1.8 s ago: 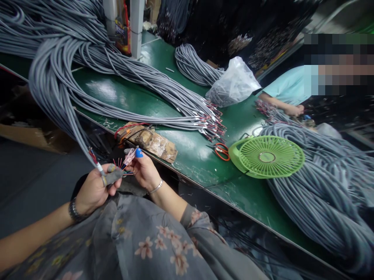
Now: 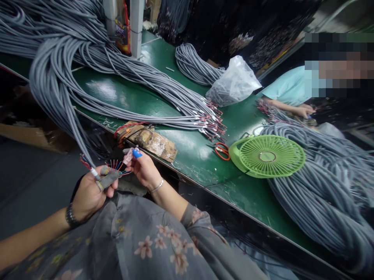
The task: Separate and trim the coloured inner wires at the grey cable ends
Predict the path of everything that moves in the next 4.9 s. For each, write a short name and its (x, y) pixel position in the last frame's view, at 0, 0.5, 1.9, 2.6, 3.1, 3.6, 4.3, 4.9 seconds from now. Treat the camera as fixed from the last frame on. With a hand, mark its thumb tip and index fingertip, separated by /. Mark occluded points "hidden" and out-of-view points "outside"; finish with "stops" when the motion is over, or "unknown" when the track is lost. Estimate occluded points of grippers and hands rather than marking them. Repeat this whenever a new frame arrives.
left hand: (123, 175)/(113, 182) (126, 170)/(117, 176) (122, 178)/(118, 181) (114, 173)/(108, 175) (118, 177)/(111, 181) (119, 181)/(113, 184) (122, 176)/(114, 181) (122, 175)/(114, 182)
right hand: (131, 145)/(127, 156) (131, 146)/(127, 154) (116, 170)/(126, 171) (113, 176)/(125, 175) (112, 171)/(120, 169) (122, 160)/(125, 166) (116, 173)/(124, 173) (127, 161)/(131, 169)

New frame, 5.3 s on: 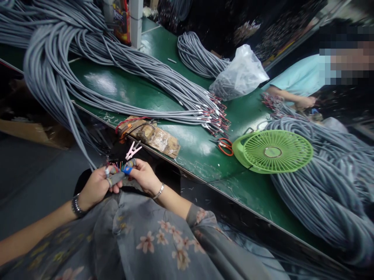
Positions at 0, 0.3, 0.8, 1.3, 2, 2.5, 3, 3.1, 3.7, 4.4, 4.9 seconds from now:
grey cable with coloured inner wires: (93, 164) (92, 163) (93, 163) (92, 162) (94, 157) (93, 157) (90, 157) (91, 156) (95, 157) stops
left hand: (127, 175)/(119, 181) (124, 172)/(117, 178) (122, 175)/(116, 178) (122, 174)/(113, 179) (127, 169)/(119, 174) (126, 170)/(117, 175) (124, 173)/(115, 178) (124, 172)/(116, 177) (129, 170)/(120, 174) stops
right hand: (117, 170)/(126, 169) (118, 167)/(128, 169) (115, 167)/(124, 167) (136, 148)/(137, 159) (134, 136)/(129, 148) (138, 135)/(127, 149) (134, 139)/(129, 150) (136, 139)/(130, 150) (134, 138)/(122, 149) (139, 141)/(131, 153) (136, 137)/(128, 147)

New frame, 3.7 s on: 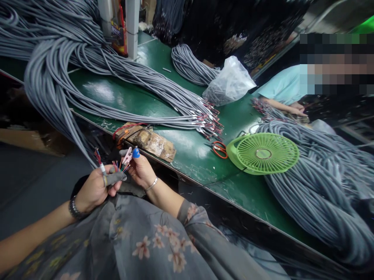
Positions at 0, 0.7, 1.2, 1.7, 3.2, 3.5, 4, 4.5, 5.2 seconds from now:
right hand: (131, 143)/(120, 155) (136, 147)/(128, 158) (133, 142)/(125, 152) (132, 146)/(125, 155) (134, 147)/(129, 158) (132, 142)/(124, 153) (135, 141)/(125, 154) (131, 146)/(125, 155) (130, 144)/(126, 150)

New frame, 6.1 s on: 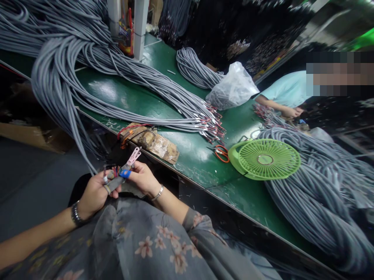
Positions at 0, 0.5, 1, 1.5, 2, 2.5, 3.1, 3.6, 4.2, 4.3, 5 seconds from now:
left hand: (126, 181)/(119, 186) (127, 180)/(120, 186) (124, 176)/(117, 180) (129, 172)/(122, 176) (127, 175)/(122, 179) (125, 179)/(118, 183) (123, 171)/(113, 173) (126, 170)/(115, 175) (121, 175)/(109, 179) (121, 174)/(110, 177) (125, 172)/(115, 175)
right hand: (115, 175)/(123, 172) (114, 177)/(122, 172) (137, 149)/(133, 159) (137, 144)/(128, 155) (136, 143)/(130, 155) (142, 141)/(128, 157) (137, 146)/(130, 157) (135, 143)/(130, 153) (135, 147)/(131, 157) (133, 148)/(131, 158) (142, 144)/(133, 155)

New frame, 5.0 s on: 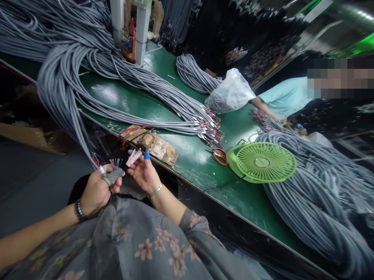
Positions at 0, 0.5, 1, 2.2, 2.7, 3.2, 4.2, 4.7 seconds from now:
grey cable with coloured inner wires: (95, 165) (92, 176) (83, 182) (84, 179) (85, 177) (85, 173) (87, 169) (90, 165)
left hand: (125, 172)/(115, 176) (121, 181)/(125, 180) (121, 187)/(122, 188) (122, 183)/(120, 184) (122, 180)/(118, 182) (121, 177)/(115, 178) (122, 177)/(113, 181) (125, 175)/(118, 178)
right hand: (141, 146)/(133, 157) (126, 175)/(128, 174) (126, 174)/(128, 174) (115, 177)/(126, 174) (117, 173)/(126, 175) (116, 180)/(127, 179) (130, 162)/(131, 170) (137, 146)/(129, 157)

